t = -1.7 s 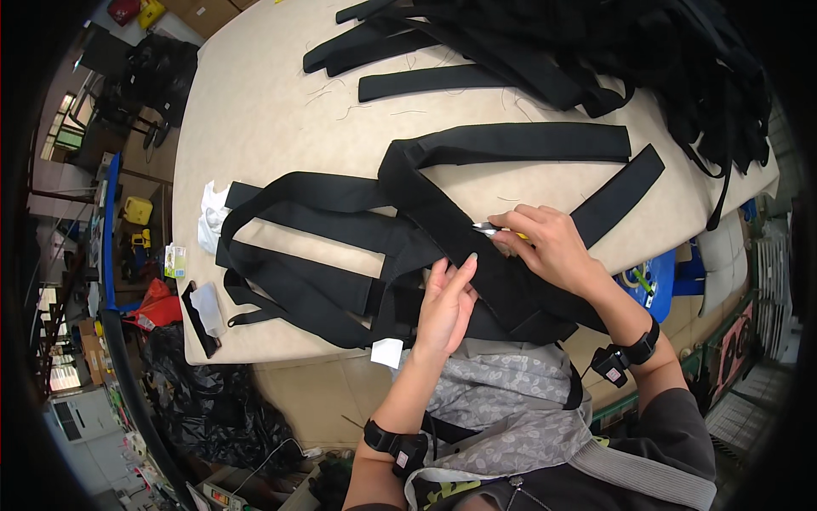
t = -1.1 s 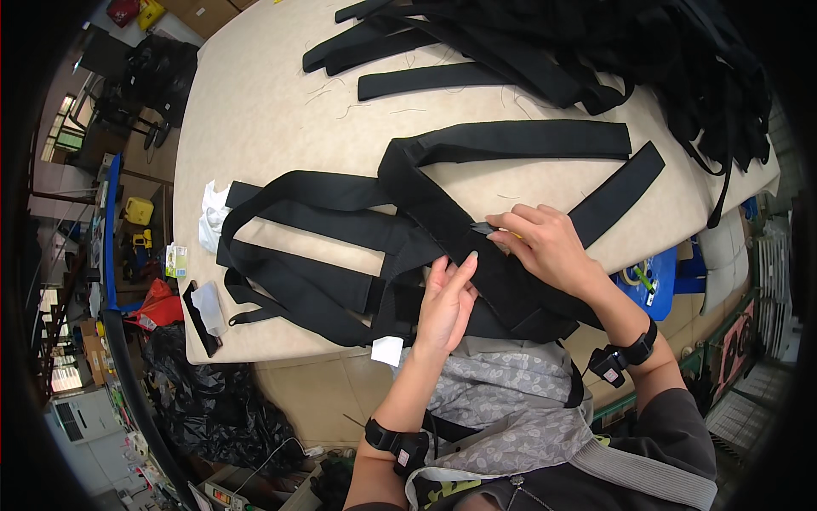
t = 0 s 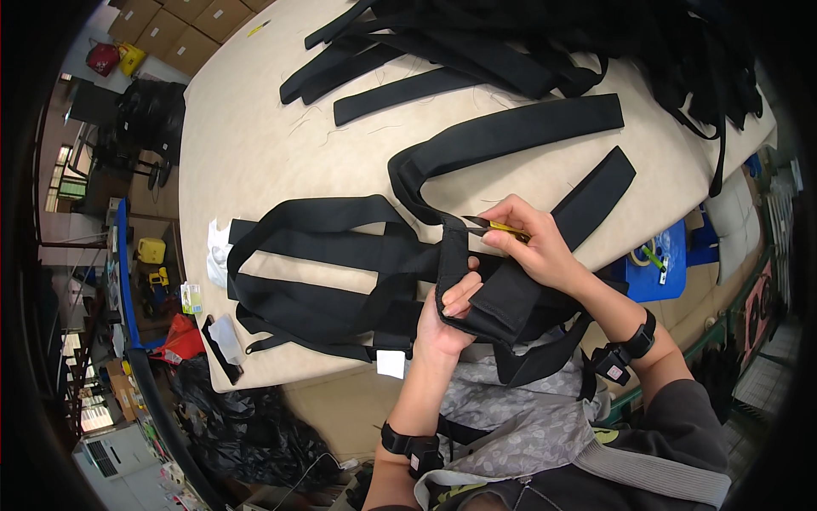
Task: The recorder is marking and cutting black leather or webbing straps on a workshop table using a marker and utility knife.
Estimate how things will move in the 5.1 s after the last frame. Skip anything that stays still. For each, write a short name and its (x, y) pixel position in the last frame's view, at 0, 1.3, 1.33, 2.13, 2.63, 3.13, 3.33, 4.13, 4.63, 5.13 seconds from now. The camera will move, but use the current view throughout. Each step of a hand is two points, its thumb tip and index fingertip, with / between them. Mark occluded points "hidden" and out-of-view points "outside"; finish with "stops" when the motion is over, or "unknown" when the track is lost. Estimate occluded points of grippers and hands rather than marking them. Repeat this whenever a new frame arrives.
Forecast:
black webbing strap harness: (428, 259) (423, 263) (423, 263) (424, 262) (428, 264) (429, 265) (431, 266) (426, 261) (456, 250) (469, 262)
yellow thread snips: (498, 227) (488, 245) (488, 245) (503, 219) (496, 271) (496, 272) (498, 274) (481, 174) (526, 195) (510, 207)
left hand: (458, 266)/(471, 258) (457, 270)/(475, 275) (457, 271)/(475, 275) (455, 276)/(470, 273) (471, 283)/(476, 288) (471, 283)/(474, 288) (472, 284)/(474, 285) (481, 327)/(481, 330) (436, 213)/(446, 204) (468, 233)/(448, 201)
right hand: (486, 236)/(487, 222) (465, 254)/(459, 237) (465, 253)/(459, 236) (489, 228)/(493, 213) (489, 288)/(484, 268) (485, 290)/(478, 269) (483, 290)/(478, 268) (477, 189)/(463, 147) (502, 205)/(479, 180) (497, 214)/(519, 199)

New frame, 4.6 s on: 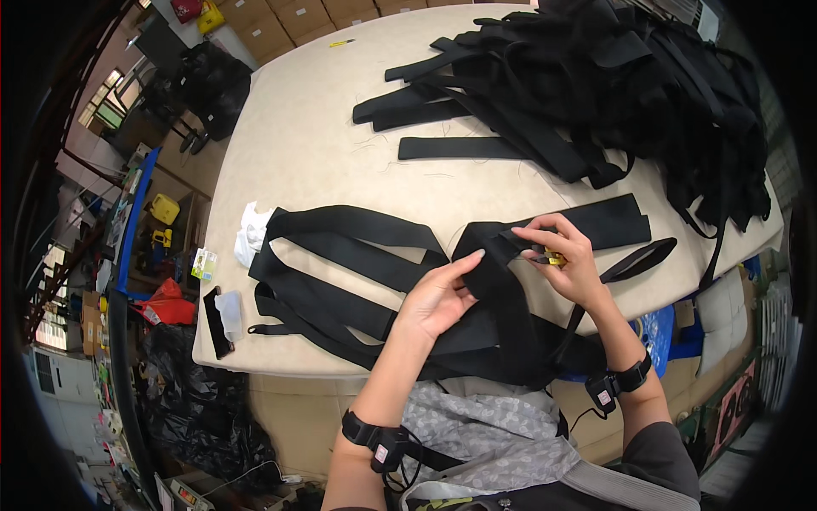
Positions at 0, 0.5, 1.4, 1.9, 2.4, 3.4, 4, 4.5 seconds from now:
black webbing strap harness: (479, 287) (487, 300) (487, 309) (490, 307) (493, 309) (458, 321) (509, 313) (450, 323)
yellow thread snips: (546, 254) (532, 260) (530, 266) (561, 256) (557, 286) (763, 245) (762, 243) (623, 220)
left hand: (470, 253)/(478, 249) (493, 275)/(482, 246) (498, 285)/(485, 252) (495, 282)/(483, 251) (494, 287)/(482, 253) (460, 305)/(459, 282) (441, 298)/(433, 286) (451, 300)/(443, 290)
right hand: (525, 259)/(513, 234) (521, 264)/(540, 255) (526, 270)/(541, 265) (540, 260)/(551, 245) (532, 294)/(531, 257) (754, 223)/(748, 235) (774, 223)/(766, 223) (607, 251)/(620, 203)

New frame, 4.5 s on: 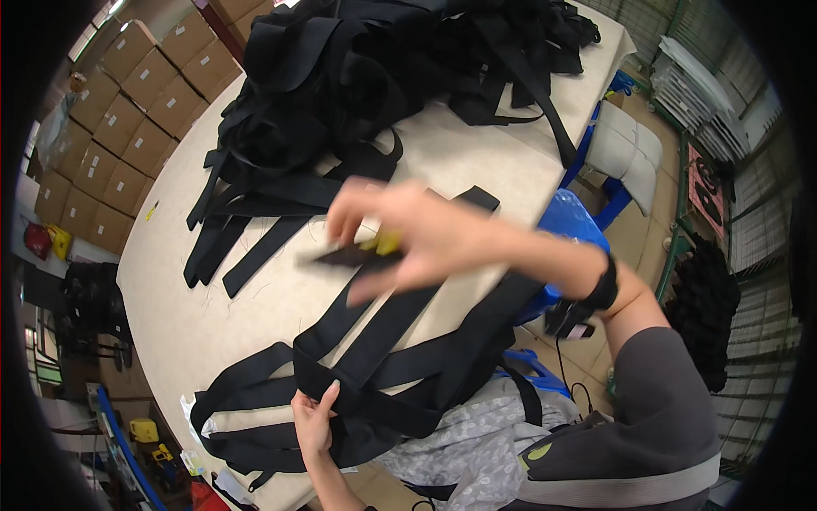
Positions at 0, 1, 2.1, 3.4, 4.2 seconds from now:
black webbing strap harness: (351, 399) (353, 388) (348, 392) (327, 386) (332, 386)
yellow thread snips: (364, 249) (380, 342) (332, 360) (376, 382) (365, 358)
left hand: (336, 384)/(327, 379) (335, 378)/(330, 363) (340, 368)/(323, 338) (255, 320)/(274, 343) (250, 365)/(279, 398)
right hand: (370, 291)/(347, 238) (391, 373)/(361, 333) (344, 362)/(330, 354) (379, 379)/(358, 364) (351, 364)/(356, 359)

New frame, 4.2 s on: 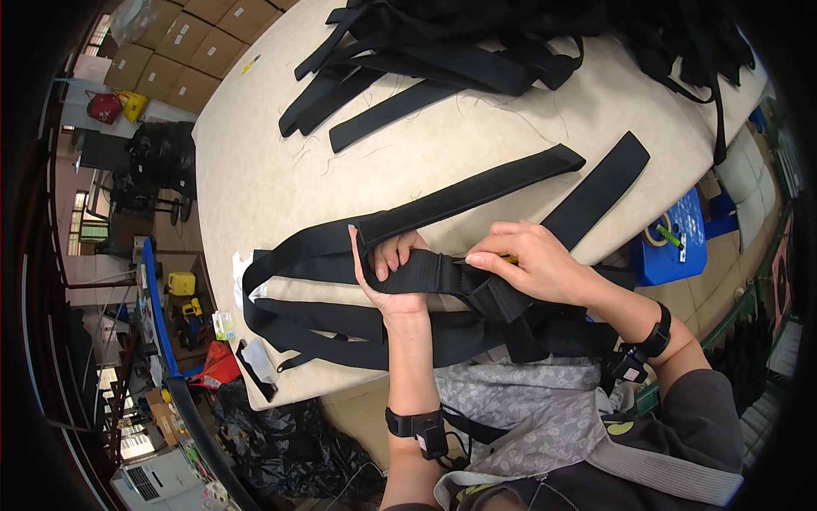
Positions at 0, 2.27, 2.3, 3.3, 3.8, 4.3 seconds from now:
black webbing strap harness: (437, 278) (477, 280) (467, 279) (503, 333) (440, 265) (425, 266)
yellow thread snips: (492, 259) (699, 51) (699, 47) hidden (425, 136) (442, 161)
left hand: (346, 228)/(367, 275) (557, 278)/(553, 273) (549, 281)/(548, 273) (522, 225)/(531, 174) (397, 161)/(419, 147) (368, 159)/(404, 142)
right hand: (476, 260)/(477, 257) (667, 29)/(672, 50) (679, 27)/(685, 47) unknown

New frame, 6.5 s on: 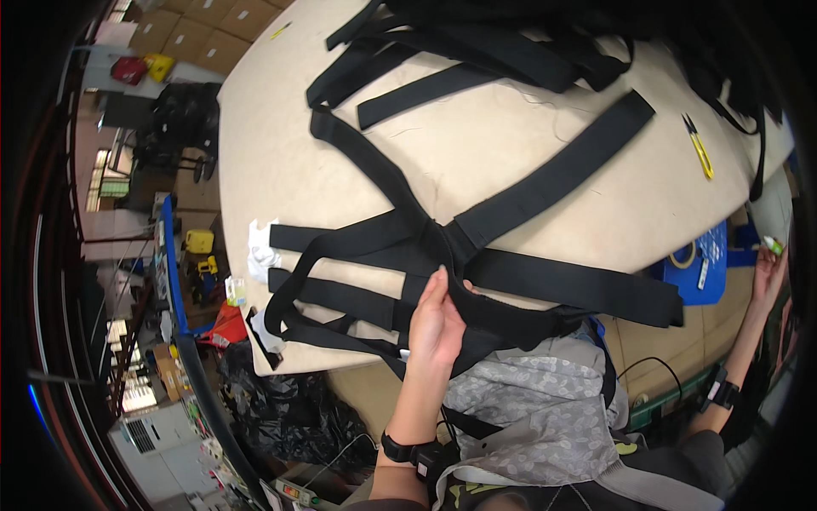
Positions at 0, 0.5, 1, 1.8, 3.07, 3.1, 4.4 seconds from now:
black webbing strap harness: (440, 253) (427, 258) (456, 252) (466, 256) (446, 267) (445, 267) (454, 250)
green marker pen: (770, 245) (540, 164) (522, 221) (473, 198) (610, 312) (609, 315) (519, 243)
left hand: (439, 273)/(454, 269) (451, 262)/(456, 267) (411, 189)/(419, 207) (415, 191)/(430, 200) (400, 194)/(423, 191) (398, 195)/(422, 188) (376, 168)/(420, 170)
right hand: (780, 245)/(774, 238) (513, 194)/(504, 179) (461, 250)/(489, 238) (441, 228)/(466, 218) (571, 328)/(573, 290) (578, 331)/(578, 297) (514, 227)/(522, 210)

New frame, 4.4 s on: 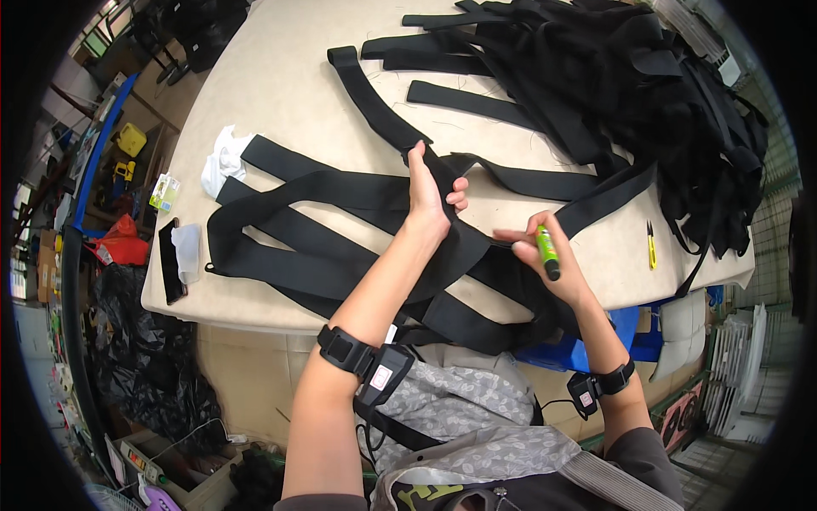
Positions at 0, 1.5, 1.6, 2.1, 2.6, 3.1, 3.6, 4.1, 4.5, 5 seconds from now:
black webbing strap harness: (457, 243) (453, 257) (452, 260) (452, 226) (444, 232) (429, 236) (424, 234) stops
green marker pen: (546, 248) (525, 256) (530, 261) (570, 306) (595, 296) (464, 313) (445, 305) (449, 307) (419, 291) (420, 291)
left hand: (421, 140)/(454, 163) (396, 143)/(474, 172) (391, 148)/(474, 177) (395, 106)/(461, 143) (403, 235)/(408, 237) (373, 337)/(381, 334) (369, 328)/(380, 334) (369, 329)/(382, 331) (374, 331)/(383, 335) (379, 334)/(385, 331)
right hand: (527, 242)/(534, 231) (492, 241)/(495, 236) (493, 244)/(495, 238) (538, 293)/(554, 275) (565, 285)/(584, 265) (433, 326)/(436, 322) (413, 318)/(424, 316) (413, 318)/(424, 314) (384, 302)/(390, 299) (385, 303)/(393, 301)

